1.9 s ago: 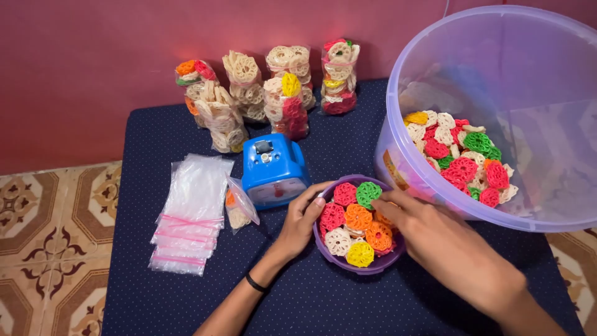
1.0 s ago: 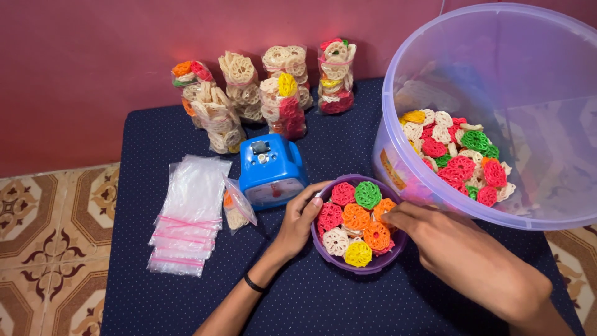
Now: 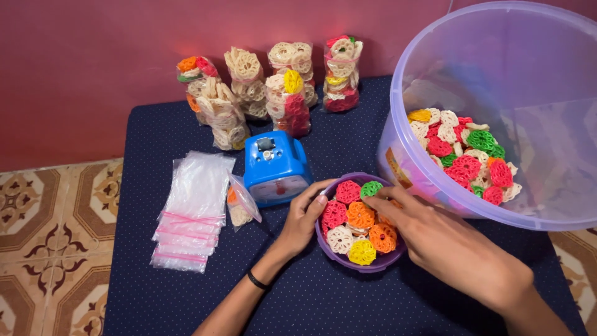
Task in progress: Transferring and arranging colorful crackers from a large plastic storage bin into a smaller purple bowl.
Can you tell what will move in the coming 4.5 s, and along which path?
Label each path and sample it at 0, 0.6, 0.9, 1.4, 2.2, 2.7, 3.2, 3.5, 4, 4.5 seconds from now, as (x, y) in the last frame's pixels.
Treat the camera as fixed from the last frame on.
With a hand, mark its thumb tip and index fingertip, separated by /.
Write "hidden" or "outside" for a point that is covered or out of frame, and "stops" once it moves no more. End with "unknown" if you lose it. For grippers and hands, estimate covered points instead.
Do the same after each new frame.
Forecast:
right hand: (409, 235)/(365, 201) (528, 310)/(479, 267) (586, 101)/(555, 67) (432, 99)/(426, 89) (435, 194)/(397, 133) (426, 196)/(418, 170) (428, 201)/(424, 168) (427, 199)/(420, 166) (428, 196)/(421, 166) (418, 199)/(418, 169)

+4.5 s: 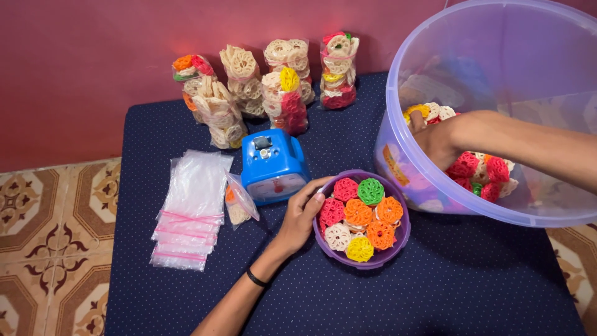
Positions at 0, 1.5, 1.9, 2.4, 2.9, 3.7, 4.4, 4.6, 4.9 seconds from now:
handful of red, white and yellow crackers: hidden hidden hidden (463, 139) (565, 162) (573, 162) (572, 181) (584, 172) (592, 147)
red cracker: hidden hidden hidden hidden hidden hidden (500, 189) (505, 175) (514, 139)
right hand: (416, 197)/(416, 167) (468, 198)/(450, 192) (454, 160)/(430, 157) (455, 167)/(445, 150) (509, 186)/(522, 150) (530, 175)/(566, 146) (510, 201)/(515, 171) (520, 190)/(529, 160) (522, 146)/(543, 120)

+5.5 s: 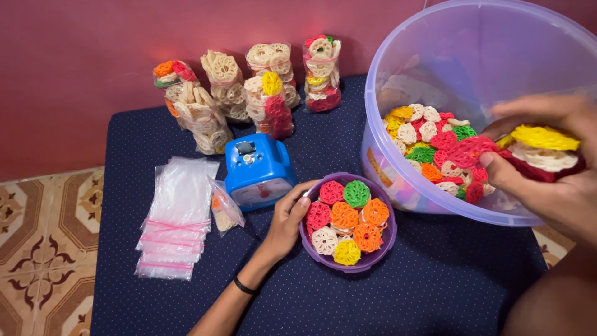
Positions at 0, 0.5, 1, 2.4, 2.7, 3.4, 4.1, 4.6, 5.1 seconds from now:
handful of red, white and yellow crackers: (539, 153) (529, 156) (531, 154) (551, 162) (559, 166) (559, 155) hidden hidden hidden
red cracker: (472, 152) (470, 153) (467, 151) (491, 151) (488, 147) (486, 151) (533, 137) (350, 244) (326, 191)
right hand: (479, 154)/(501, 107) (481, 167)/(525, 134) (479, 161)/(508, 122) (500, 146)/(500, 141) (484, 152)/(503, 140) (474, 156)/(500, 147) (537, 149)/(526, 134) (363, 249)/(360, 249) (346, 199)/(320, 168)

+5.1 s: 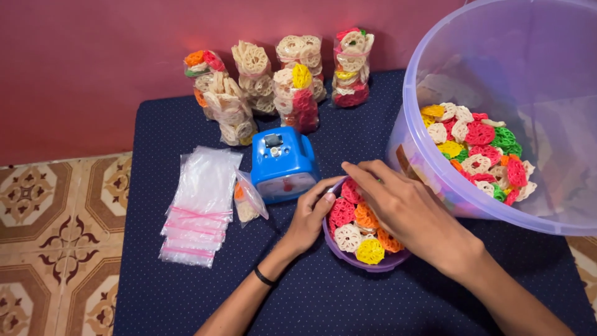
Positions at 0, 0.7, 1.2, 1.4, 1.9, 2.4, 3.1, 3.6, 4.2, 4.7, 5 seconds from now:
right hand: (372, 199)/(346, 166) (383, 219)/(346, 193) (393, 226)/(350, 198) (394, 231)/(351, 200) (407, 235)/(359, 196) (419, 237)/(378, 209) (411, 241)/(363, 230) (432, 247)/(396, 247) (550, 163)/(517, 102) (409, 183)/(398, 161) (430, 183)/(417, 166)

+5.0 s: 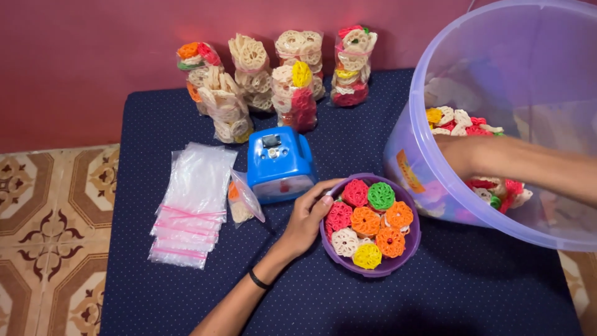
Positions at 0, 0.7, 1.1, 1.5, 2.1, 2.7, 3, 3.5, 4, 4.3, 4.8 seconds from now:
handful of white, green and yellow crackers: hidden hidden outside outside outside (585, 178) (575, 175) (594, 216) (589, 174) (590, 172) (585, 173)
right hand: (427, 178)/(414, 161) (434, 169)/(410, 153) (573, 170)/(588, 162) (554, 196)/(569, 180) (556, 223)/(572, 197) (537, 186)/(549, 169) (528, 191)/(535, 186) (539, 265)/(543, 191) (533, 202)/(545, 152) (535, 199)/(551, 153) (536, 195)/(557, 160)

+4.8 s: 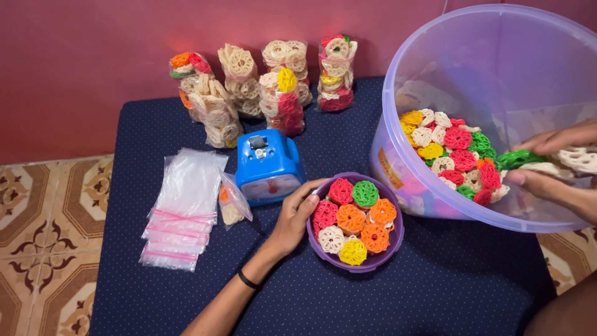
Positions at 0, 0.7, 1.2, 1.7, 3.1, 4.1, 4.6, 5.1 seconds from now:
handful of white, green and yellow crackers: (555, 162) (570, 147) (572, 139) (582, 153) (556, 162) (566, 160) hidden hidden
right hand: (513, 185)/(530, 151) (552, 155)/(553, 139) (543, 170)/(563, 137) (566, 164)/(538, 136) (498, 179)/(522, 121) (529, 161)/(514, 125) (557, 176)/(523, 135) (459, 302)/(402, 290)

